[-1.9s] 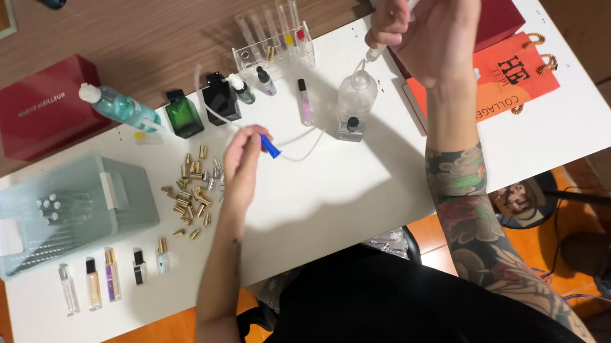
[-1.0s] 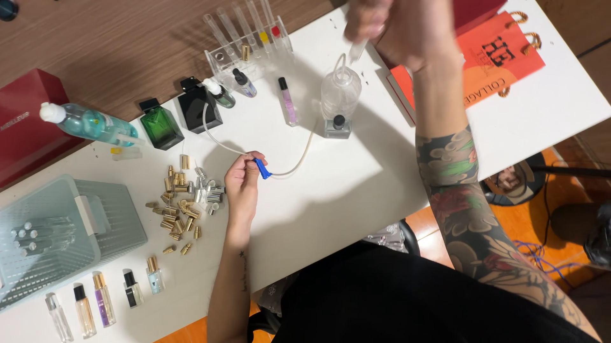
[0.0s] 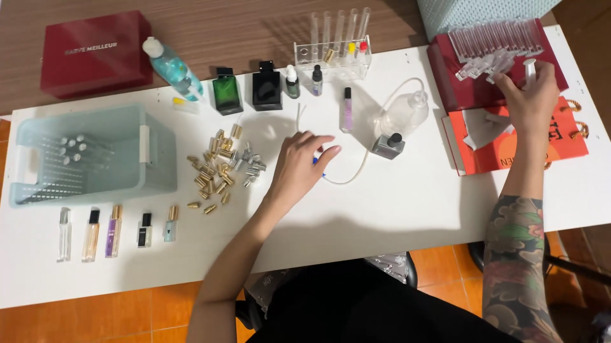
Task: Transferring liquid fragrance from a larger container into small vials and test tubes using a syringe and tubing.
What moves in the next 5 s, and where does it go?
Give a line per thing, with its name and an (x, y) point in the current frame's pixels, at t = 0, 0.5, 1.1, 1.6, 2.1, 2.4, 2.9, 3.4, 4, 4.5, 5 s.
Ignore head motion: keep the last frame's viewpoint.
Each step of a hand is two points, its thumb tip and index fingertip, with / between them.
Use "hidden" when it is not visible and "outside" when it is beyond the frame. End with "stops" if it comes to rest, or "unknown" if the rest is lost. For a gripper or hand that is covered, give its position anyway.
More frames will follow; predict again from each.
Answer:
clear plastic syringe: (530, 72) (550, 64) (362, 125) (395, 72) (389, 61) (377, 63) (378, 63) (359, 70) (356, 76) (353, 81) (356, 88)
clear tubing with blue clamp: (320, 170) (298, 189) stops
small clear glass vial: hidden (518, 58) (326, 130) (317, 125) (328, 130) (329, 128) (326, 124) (321, 125) (320, 125) (320, 126) (320, 133)
left hand: (336, 149)/(330, 141) (350, 160)/(349, 125) (327, 153)/(316, 120) (324, 143)/(310, 119) (332, 146)/(320, 126) (333, 146)/(321, 127) (330, 142)/(320, 121) (326, 138)/(314, 117) (326, 141)/(314, 118) (326, 142)/(314, 119) (327, 149)/(317, 127)
right hand: (497, 77)/(521, 80) (504, 67)/(518, 66) (337, 146)/(343, 106) (373, 75)/outside (384, 58)/outside (367, 61)/outside (369, 61)/outside (343, 70)/(401, 3) (349, 68)/outside (350, 72)/(392, 25) (360, 76)/(391, 40)

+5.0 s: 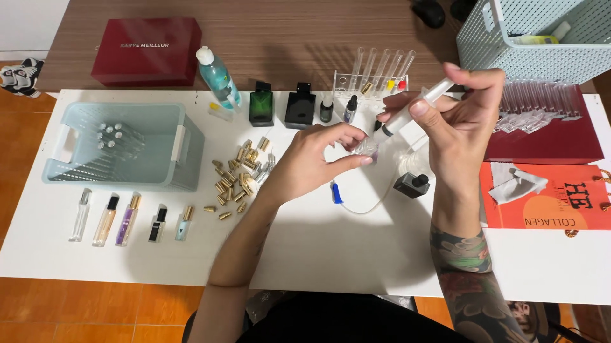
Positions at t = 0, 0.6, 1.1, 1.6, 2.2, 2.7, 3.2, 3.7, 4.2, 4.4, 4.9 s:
clear plastic syringe: (409, 112) (397, 118) (389, 114) (387, 113) (379, 122) (382, 121) (380, 125) (375, 126) (380, 126) (382, 126) (426, 113)
small clear glass vial: (364, 148) (364, 148) (357, 142) (359, 145) (361, 149) (358, 150) (358, 153) (355, 152) (354, 152) (356, 153) (349, 153)
left hand: (368, 164)/(362, 142) (367, 163)/(359, 142) (361, 158)/(353, 138) (362, 159)/(353, 139) (362, 162)/(352, 144) (360, 165)/(351, 144) (360, 167)/(351, 146) (358, 165)/(349, 144) (356, 164)/(349, 144) (358, 166)/(349, 146) (350, 167)/(345, 148)
right hand: (415, 102)/(452, 75) (404, 105)/(426, 91) (398, 114)/(415, 91) (386, 119)/(404, 87) (376, 128)/(385, 96) (376, 130)/(387, 96) (377, 129)/(385, 100) (372, 130)/(379, 101) (377, 132)/(387, 102) (375, 134)/(391, 100) (430, 107)/(460, 93)

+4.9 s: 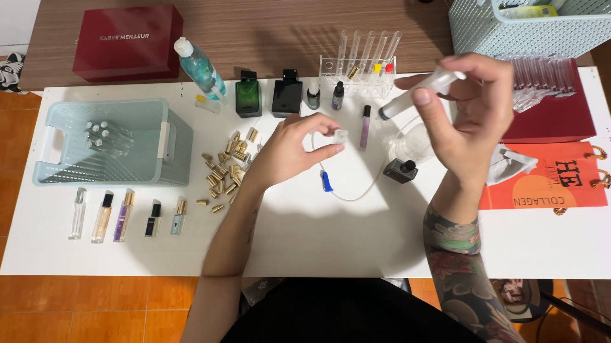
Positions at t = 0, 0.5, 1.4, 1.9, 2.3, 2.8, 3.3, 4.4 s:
clear plastic syringe: (418, 93) (470, 78) (468, 77) (460, 79) (462, 79) (444, 103) (422, 120) (391, 131)
clear tubing with blue clamp: (326, 181) (326, 181) (326, 181) (320, 172) (326, 180) (346, 180) (323, 164) (306, 140)
small clear glass vial: (340, 137) (301, 153) hidden hidden hidden hidden (315, 145) (315, 145)
left hand: (342, 151)/(336, 132) (305, 158)/(299, 148) (310, 138)/(308, 124) (303, 136)/(308, 112) (317, 141)/(317, 140) (347, 171)/(337, 164) (339, 168)/(331, 171) (328, 125)/(329, 118)
right hand: (422, 87)/(454, 70) (480, 73)/(517, 58) (479, 68)/(510, 55) (468, 67)/(500, 57) (471, 67)/(503, 58) (451, 107)/(476, 88) (427, 124)/(467, 111) (379, 137)/(389, 123)

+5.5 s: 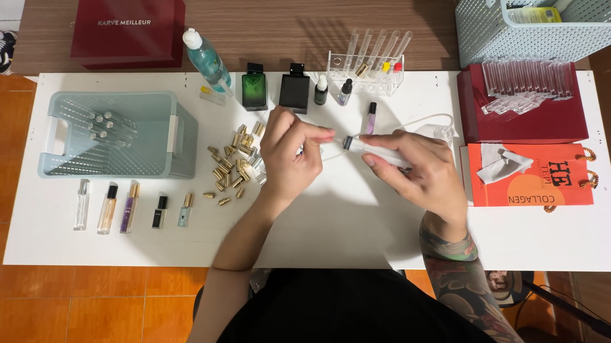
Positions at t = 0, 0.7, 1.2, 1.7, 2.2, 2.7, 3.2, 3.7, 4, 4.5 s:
clear plastic syringe: (380, 152) (411, 162) (414, 165) (418, 162) (441, 161) (445, 159) (443, 162) (435, 159) (393, 164) (355, 157)
clear tubing with blue clamp: (320, 157) (326, 160) (325, 165) (330, 158) (340, 160) (340, 154) (343, 155) (337, 142) (314, 138) (298, 136)
left hand: (319, 127)/(327, 132) (272, 189)/(271, 189) (275, 192)/(276, 199) (330, 157)/(335, 172) (334, 159)/(347, 168) (340, 156)/(345, 148) (340, 164)/(348, 144) (335, 184)/(327, 146) (371, 164)/(387, 145) (337, 139)/(363, 149)
right hand: (367, 159)/(369, 140) (401, 167)/(403, 149) (404, 170)/(408, 152) (412, 163)/(415, 149) (442, 161)/(439, 149) (449, 162)/(445, 154) (444, 162)/(441, 152) (436, 160)/(433, 149) (394, 168)/(405, 152) (364, 177)/(362, 182)

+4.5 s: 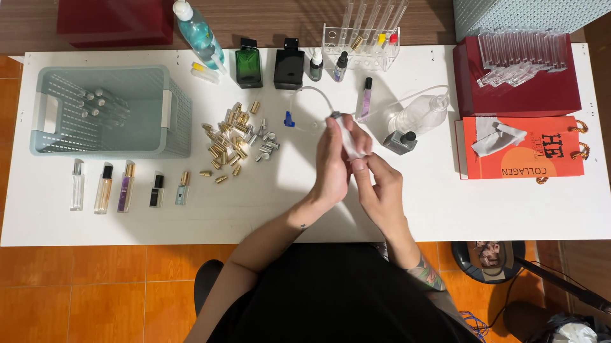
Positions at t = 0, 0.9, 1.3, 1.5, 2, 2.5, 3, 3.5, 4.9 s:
clear plastic syringe: (347, 139) (340, 136) (361, 114) (374, 106) (496, 60) (485, 58) (484, 59) (476, 65) (470, 56)
clear tubing with blue clamp: (289, 119) (294, 103) (299, 106) (306, 86) (354, 156) (365, 160) (366, 141) (362, 142) (379, 136)
left hand: (329, 121)/(355, 131) (312, 91)/(336, 107) (327, 82)/(357, 84) (329, 86)/(356, 76) (340, 128)/(360, 120) (373, 101)/(369, 95) (384, 101)/(380, 96) (385, 102)/(381, 97) (407, 122)/(403, 101)
right hand: (357, 160)/(354, 165) (355, 178)/(357, 183) (394, 171)/(404, 172) (373, 151)/(421, 120) (515, 57)/(486, 57) (515, 63)/(474, 76) (602, 44)/(495, 89) (574, 39)/(492, 83) (554, 26)/(506, 58)

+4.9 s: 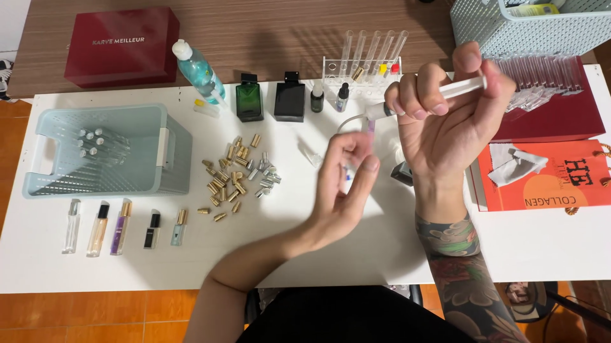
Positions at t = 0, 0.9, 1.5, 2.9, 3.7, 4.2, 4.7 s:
clear plastic syringe: (425, 98) (367, 148) (353, 150) (457, 107) (428, 103) (423, 107) (419, 108)
clear tubing with blue clamp: (347, 174) (294, 160) (299, 141) (345, 127) (326, 196) (332, 197) (331, 198)
left hand: (371, 161)/(368, 140) (335, 128)/(363, 131) (324, 113)/(347, 128) (362, 131)/(393, 119) (345, 148)/(346, 134) (346, 150)/(346, 138) (347, 148)/(346, 143)
right hand: (496, 70)/(457, 100) (389, 167)/(381, 175) (380, 193)/(383, 198) (446, 111)/(439, 99) (522, 81)/(444, 127) (500, 79)/(442, 126) (482, 75)/(437, 124)

